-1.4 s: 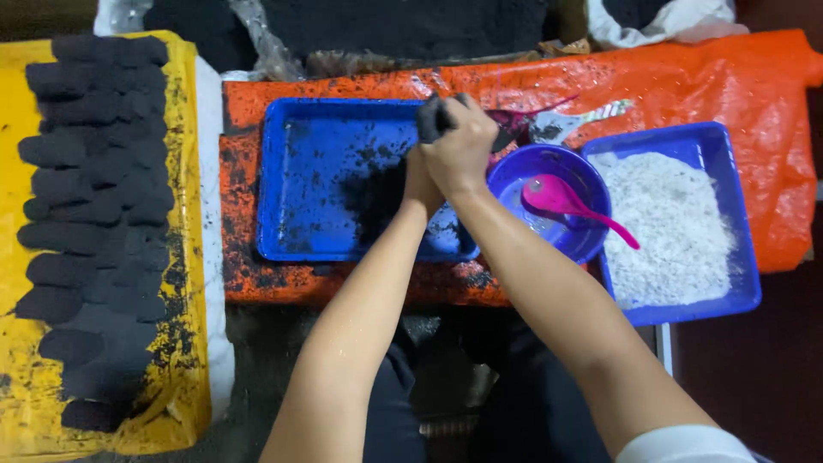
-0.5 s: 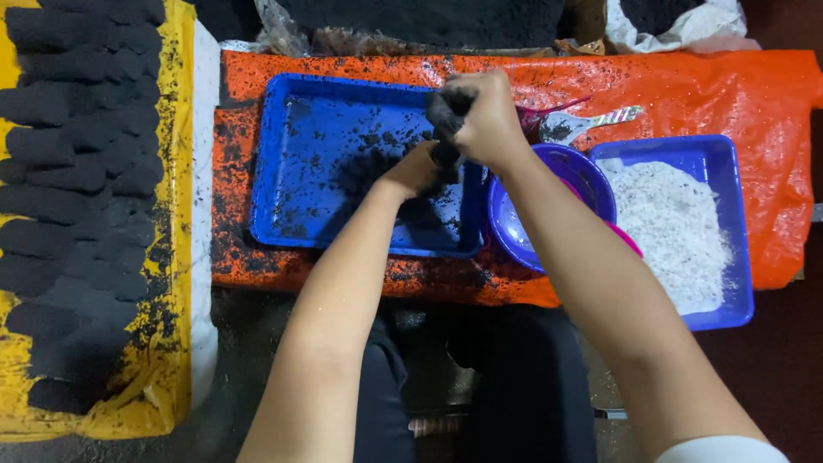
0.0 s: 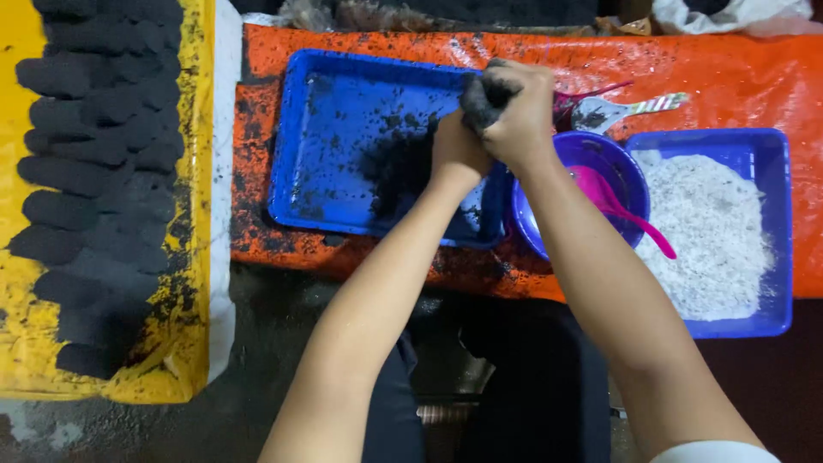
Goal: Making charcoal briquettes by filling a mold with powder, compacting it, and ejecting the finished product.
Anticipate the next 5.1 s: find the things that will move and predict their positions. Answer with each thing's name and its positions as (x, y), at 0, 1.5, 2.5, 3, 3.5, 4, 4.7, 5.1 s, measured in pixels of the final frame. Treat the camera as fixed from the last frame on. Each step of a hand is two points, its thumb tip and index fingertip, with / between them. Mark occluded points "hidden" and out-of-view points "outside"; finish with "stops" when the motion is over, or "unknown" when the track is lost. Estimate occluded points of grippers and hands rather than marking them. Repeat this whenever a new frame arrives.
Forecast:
black plunger rod: (492, 98) (483, 101) (487, 107) (486, 105) (487, 94) (482, 125) (473, 132) (488, 106)
left hand: (500, 140)/(495, 115) (501, 164)/(493, 161) (518, 165)/(527, 160) (506, 139)/(511, 124) (488, 123)/(486, 100) (489, 160)/(481, 153) (491, 159)/(487, 138) (499, 145)/(499, 125)
right hand: (471, 80)/(497, 110) (464, 90)/(479, 113) (464, 95)/(486, 122) (468, 92)/(480, 117) (477, 97)/(483, 107) (483, 85)/(492, 99) (458, 97)/(486, 120) (465, 92)/(487, 120)

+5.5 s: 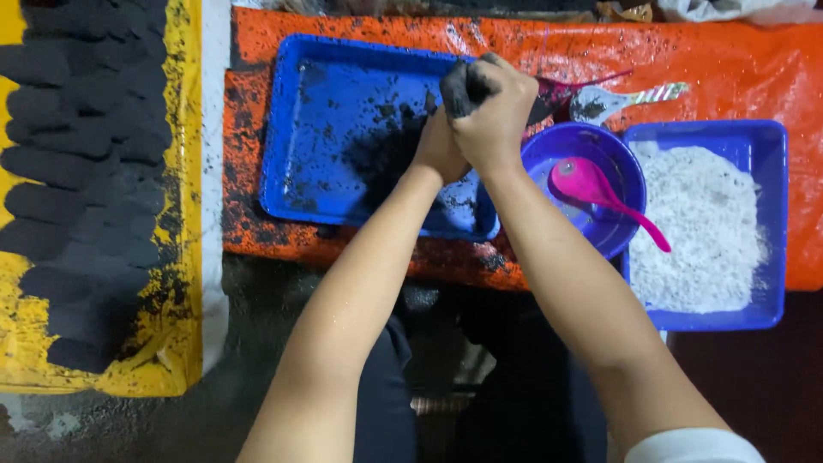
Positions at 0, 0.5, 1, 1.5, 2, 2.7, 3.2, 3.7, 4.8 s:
black plunger rod: (473, 90) (477, 80) (468, 121) (463, 120) (473, 98) (471, 88) (481, 104) (478, 123) (480, 90)
left hand: (476, 123)/(478, 103) (490, 161)/(498, 137) (477, 152)/(472, 146) (474, 159)/(486, 143) (491, 152)/(498, 137) (484, 142)/(483, 130) (503, 152)/(496, 140) (477, 155)/(485, 159) (474, 149)/(484, 131)
right hand: (458, 77)/(477, 108) (472, 49)/(476, 94) (448, 79)/(479, 98) (449, 92)/(470, 107) (454, 93)/(477, 111) (465, 81)/(469, 104) (454, 100)/(474, 111) (441, 105)/(473, 115) (473, 83)/(477, 104)

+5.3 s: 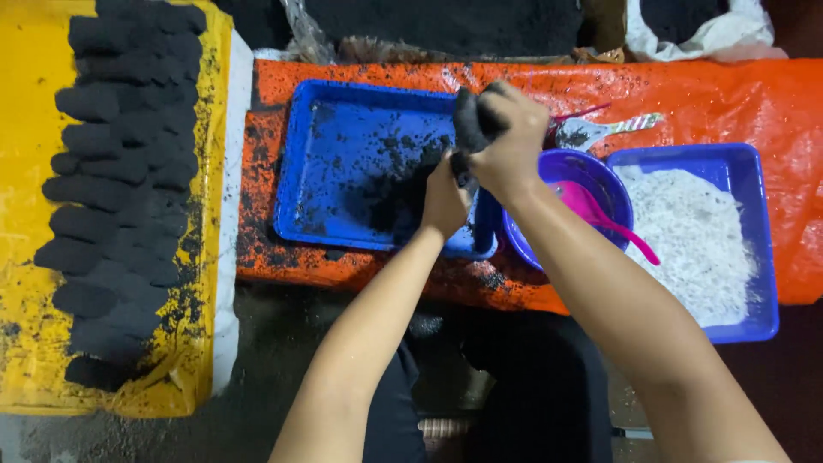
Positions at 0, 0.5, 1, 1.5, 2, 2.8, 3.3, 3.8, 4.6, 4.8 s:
metal tube mold: (467, 183) (418, 145) (364, 166) (201, 228) (6, 318) (7, 323) outside (6, 318) outside outside
black plunger rod: (473, 144) (539, 141) (453, 192) (311, 294) (98, 402) (10, 430) (11, 420) (7, 417) (11, 412) (7, 409)
left hand: (463, 176)/(465, 147) (419, 118)/(409, 125) (337, 143)/(375, 159) (179, 212)/(200, 225) outside/(11, 309) outside/(16, 304) outside outside/(22, 301) outside/(5, 311) outside/(9, 308)
right hand: (465, 90)/(481, 131) (654, 97)/(625, 135) (520, 182)/(519, 192) (332, 319)/(334, 311) (108, 444)/(132, 402) (31, 462)/(56, 426) (30, 451)/(58, 413) (21, 451)/(56, 416) (52, 452)/(55, 393) (38, 454)/(52, 410)

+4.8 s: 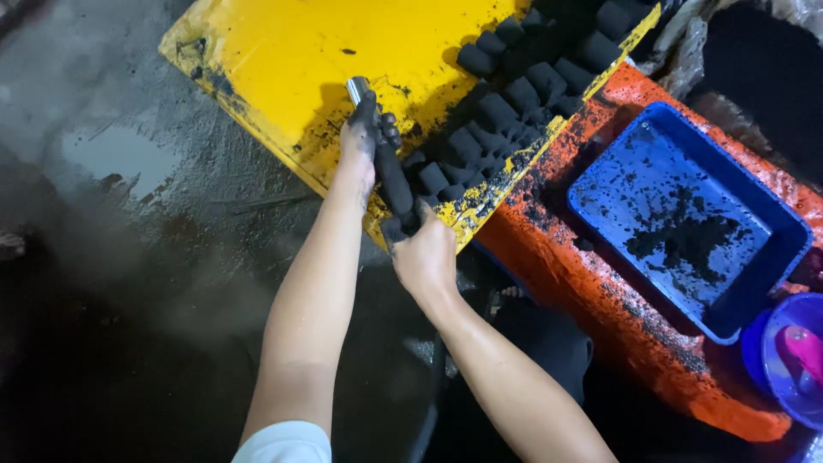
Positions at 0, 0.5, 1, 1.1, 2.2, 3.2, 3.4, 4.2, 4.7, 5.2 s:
metal tube mold: (366, 107) (361, 95) (377, 102) (373, 94) (365, 111) (376, 120) (379, 128) (367, 125) (357, 151) (522, 209)
black plunger rod: (395, 181) (391, 181) (398, 175) (395, 167) (379, 180) (383, 170) (382, 170) (375, 170) (369, 207) (517, 280)
cylindrical charcoal briquette: hidden hidden hidden hidden hidden (369, 81) (371, 90) (356, 84) (362, 102) (362, 102)
left hand: (373, 94)/(377, 108) (369, 85)/(372, 103) (384, 91)/(391, 109) (382, 85)/(386, 108) (374, 97)/(379, 118) (394, 120)/(400, 127) (382, 138)/(392, 134) (386, 118)/(388, 138) (367, 149)/(373, 164) (549, 200)/(529, 189)
right hand: (396, 228)/(404, 203) (392, 218)/(388, 203) (393, 196)/(397, 190) (389, 193)/(395, 188) (363, 195)/(376, 190) (370, 174)/(383, 177) (363, 161)/(383, 166) (387, 149)/(388, 165) (359, 198)/(399, 188) (514, 277)/(540, 258)

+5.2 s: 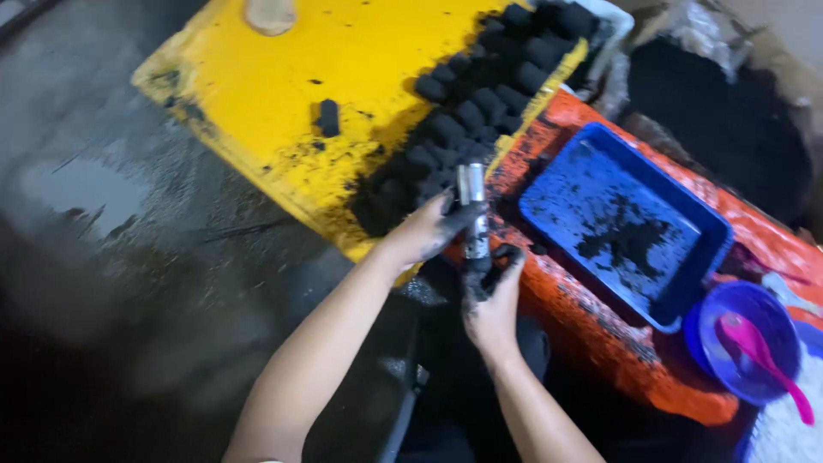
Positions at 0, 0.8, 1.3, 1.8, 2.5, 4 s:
metal tube mold: (473, 208) (650, 253) (649, 240) (606, 203) (609, 166) (715, 266)
black plunger rod: (476, 275) (656, 302) (671, 297) (662, 283) (683, 286) hidden
left hand: (494, 197)/(480, 192) (674, 238)/(661, 243) (673, 231)/(655, 231) (619, 181)/(609, 185) (631, 173)/(626, 159) (633, 218)/(627, 233)
right hand: (473, 272)/(495, 254) (638, 291)/(640, 289) (641, 306)/(670, 307) (637, 321)/(669, 313) (658, 321)/(687, 316) (684, 263)/(721, 252)

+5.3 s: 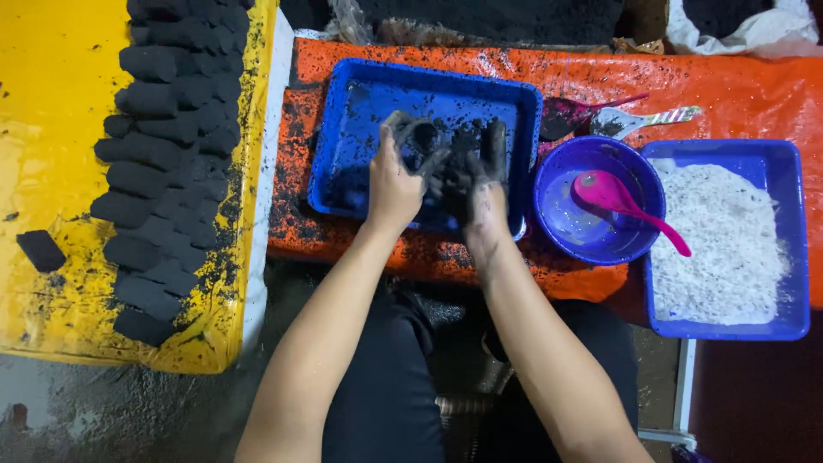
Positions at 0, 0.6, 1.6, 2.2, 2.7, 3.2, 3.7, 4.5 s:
metal tube mold: (420, 141) (420, 142) (475, 106) (353, 126) stops
left hand: (446, 150)/(395, 117) (439, 174)/(418, 120) (450, 204)/(409, 171) (423, 217)/(411, 173) (397, 202)/(396, 158) (399, 186)/(412, 158) (408, 186)/(412, 154) (403, 203)/(395, 142)
right hand: (462, 140)/(453, 149) (449, 177)/(447, 149) (496, 116)/(500, 113) (407, 178)/(395, 142) (463, 204)/(461, 156) (455, 178)/(439, 155) (445, 186)/(425, 146) (449, 164)/(477, 148)

